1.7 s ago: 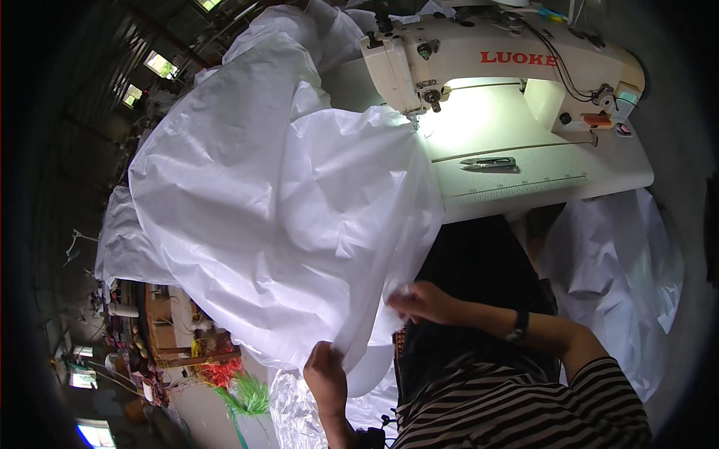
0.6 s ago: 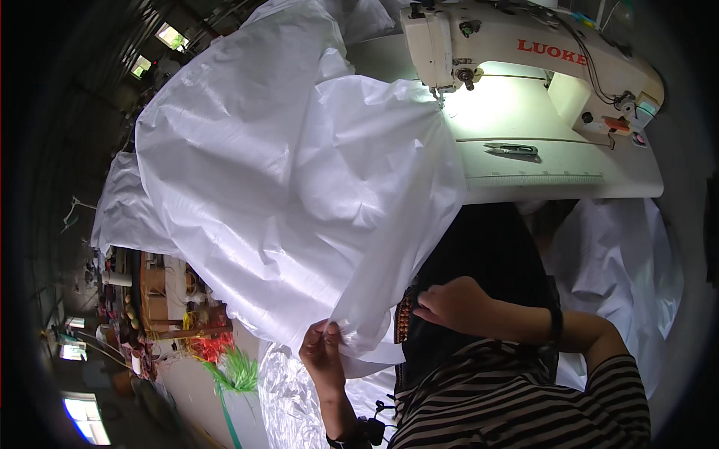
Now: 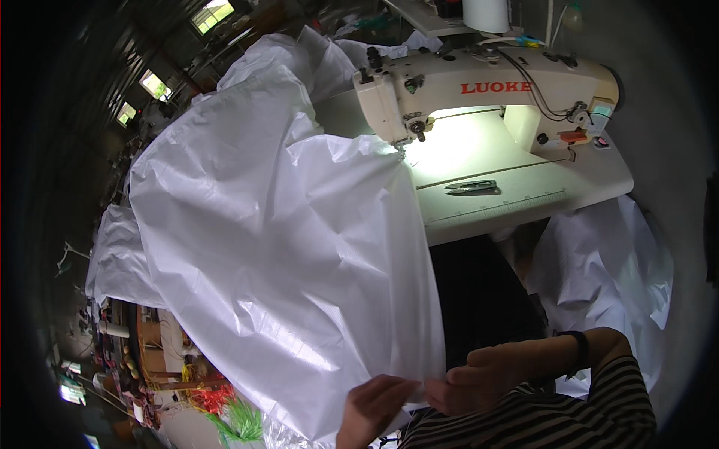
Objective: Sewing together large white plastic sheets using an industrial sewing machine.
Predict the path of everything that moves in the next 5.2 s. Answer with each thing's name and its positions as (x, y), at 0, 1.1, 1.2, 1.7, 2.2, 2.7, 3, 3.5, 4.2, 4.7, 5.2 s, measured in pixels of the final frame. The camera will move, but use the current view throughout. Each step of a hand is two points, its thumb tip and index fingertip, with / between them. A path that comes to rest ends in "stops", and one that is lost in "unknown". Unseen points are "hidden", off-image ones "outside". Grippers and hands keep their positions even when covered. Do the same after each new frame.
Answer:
large white plastic sheet with clear film layer: (292, 241) (292, 242) (293, 240) (289, 226) (292, 224) (283, 218) (285, 208) (276, 194) (297, 179) (281, 212) (289, 216)
left hand: (403, 393)/(406, 384) (444, 396)/(450, 384) (449, 396)/(455, 384) (454, 393)/(451, 388) (421, 352)/(428, 344) (401, 181)/(406, 175) (389, 207)/(392, 198) (347, 189)/(335, 167) (383, 301)/(382, 272) (349, 319)/(349, 311) (317, 354)/(313, 343)
right hand: (447, 399)/(437, 395) (421, 310)/(407, 308) (417, 308)/(403, 304) (434, 240)/(430, 211) (435, 266)/(435, 237) (442, 283)/(434, 247) (431, 282)/(424, 252) (418, 218)/(411, 194) (422, 313)/(423, 310) (423, 325)/(415, 318) (419, 306)/(420, 298)

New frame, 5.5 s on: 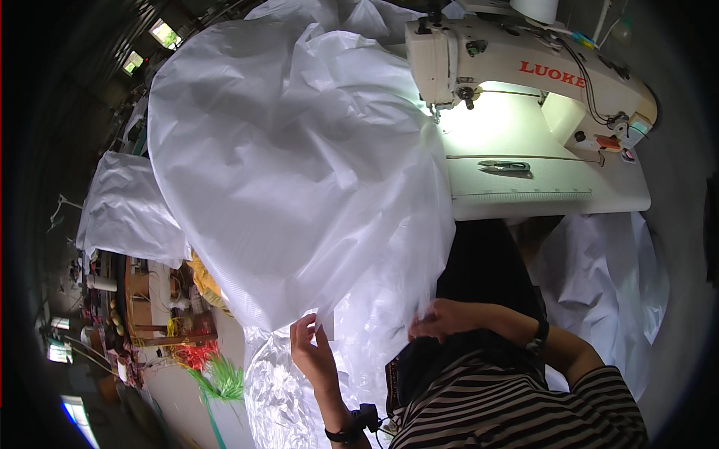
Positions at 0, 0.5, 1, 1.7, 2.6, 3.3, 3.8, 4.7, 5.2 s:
large white plastic sheet with clear film layer: (303, 180) (303, 188) (298, 198) (294, 218) (300, 227) (294, 215) (299, 212) (303, 228) (303, 222)
left hand: (314, 330)/(311, 321) (307, 351)/(306, 351) (358, 378)/(359, 367) (345, 358)/(363, 321) (379, 379)/(374, 369) (299, 347)/(304, 347) (295, 364)/(299, 366) (405, 398)/(406, 395) (416, 400)/(417, 396)
right hand: (413, 333)/(412, 338) (442, 365)/(436, 357) (448, 391)/(452, 382) (442, 386)/(433, 380) (404, 408)/(404, 398) (440, 310)/(444, 290) (425, 359)/(422, 348) (422, 439)/(424, 425) (442, 378)/(448, 365)

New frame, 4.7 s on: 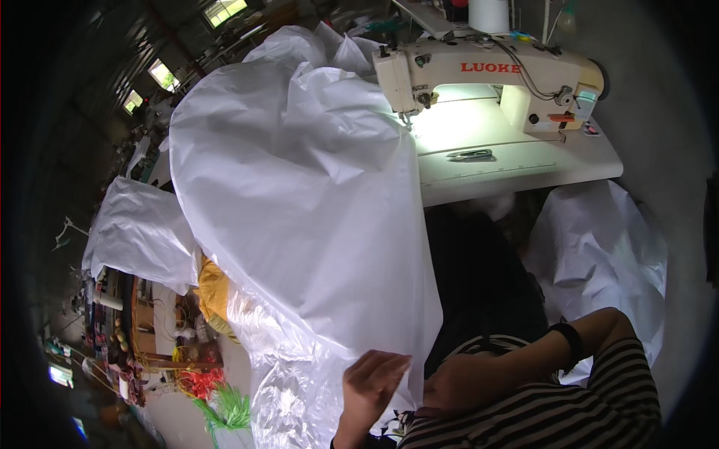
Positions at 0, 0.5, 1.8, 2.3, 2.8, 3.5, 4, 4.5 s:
large white plastic sheet with clear film layer: (303, 208) (303, 194) (306, 161) (299, 174) (310, 151) (299, 152) (296, 150) (296, 147)
left hand: (403, 365)/(403, 358) (414, 363)/(412, 353) (439, 253)/(440, 245) (391, 285)/(387, 276) (309, 223)/(304, 216) (405, 170)/(417, 153) (407, 175)/(415, 161) (408, 194)/(422, 178)
right hand: (427, 413)/(428, 399) (435, 331)/(439, 320) (425, 193)/(423, 170) (439, 235)/(437, 206) (419, 188)/(415, 165) (415, 190)/(415, 179) (434, 116)/(432, 122) (441, 143)/(441, 147)

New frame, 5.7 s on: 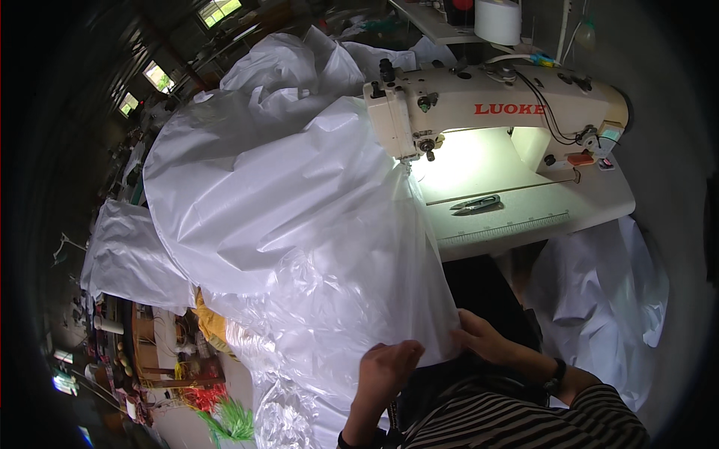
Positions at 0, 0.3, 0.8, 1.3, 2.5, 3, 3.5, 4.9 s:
large white plastic sheet with clear film layer: (298, 236) (297, 233) (294, 209) (275, 219) (290, 206) (305, 226) (308, 235) (286, 190)
left hand: (415, 353)/(414, 353) (449, 383)/(451, 376) (335, 241)/(321, 220) (269, 278)/(260, 265) (163, 212)/(131, 186) (262, 260)/(257, 244) (285, 310)/(283, 293) (319, 203)/(304, 188)
right hand: (448, 333)/(440, 321) (444, 312)/(448, 277) (434, 272)/(429, 236) (435, 295)/(437, 269) (442, 334)/(437, 329) (470, 349)/(464, 335) (463, 318)/(452, 317) (430, 252)/(423, 221)

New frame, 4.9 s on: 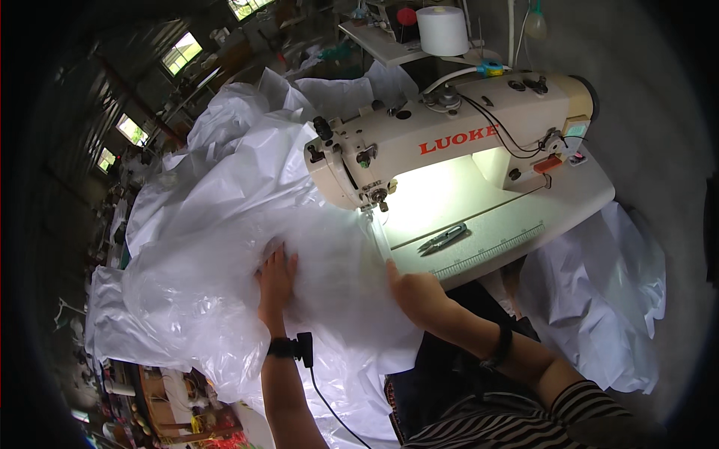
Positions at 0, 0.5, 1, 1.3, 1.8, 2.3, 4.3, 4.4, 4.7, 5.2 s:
large white plastic sheet with clear film layer: (258, 253) (269, 282) (271, 305) (271, 301) (297, 304) (283, 340) (293, 296) (288, 299) (271, 285) (251, 269)
left hand: (294, 257)/(277, 244) (269, 341)/(274, 331) (398, 401)/(406, 384) (399, 393)/(406, 381) (253, 444)/(252, 440) outside (302, 441)/(292, 428) outside (222, 417)/(211, 413) (200, 326)/(183, 322)
right hand: (408, 290)/(395, 261) (430, 332)/(414, 319) (410, 381)/(408, 374) (394, 379)/(405, 363) (535, 310)/(533, 319) (532, 303)/(537, 306) (471, 355)/(465, 327) (463, 366)/(451, 337) (437, 343)/(418, 315) (399, 268)/(392, 251)

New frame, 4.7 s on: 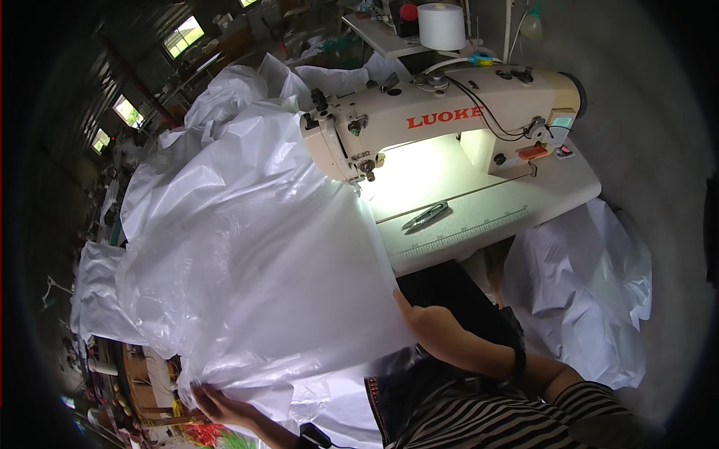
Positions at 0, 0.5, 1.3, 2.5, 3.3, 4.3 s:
large white plastic sheet with clear film layer: (258, 253) (240, 236) (235, 239) (233, 229) (231, 231) (226, 234)
left hand: (201, 389)/(190, 385) (185, 293)/(169, 289) (372, 254)/(371, 235) (361, 210)/(355, 211) (354, 199)/(348, 199) (353, 196)/(345, 190)
right hand: (419, 321)/(401, 290) (384, 244)/(378, 228) (390, 237)/(378, 227) (374, 206)/(378, 205) (377, 202)/(377, 204) (375, 201)/(373, 201)

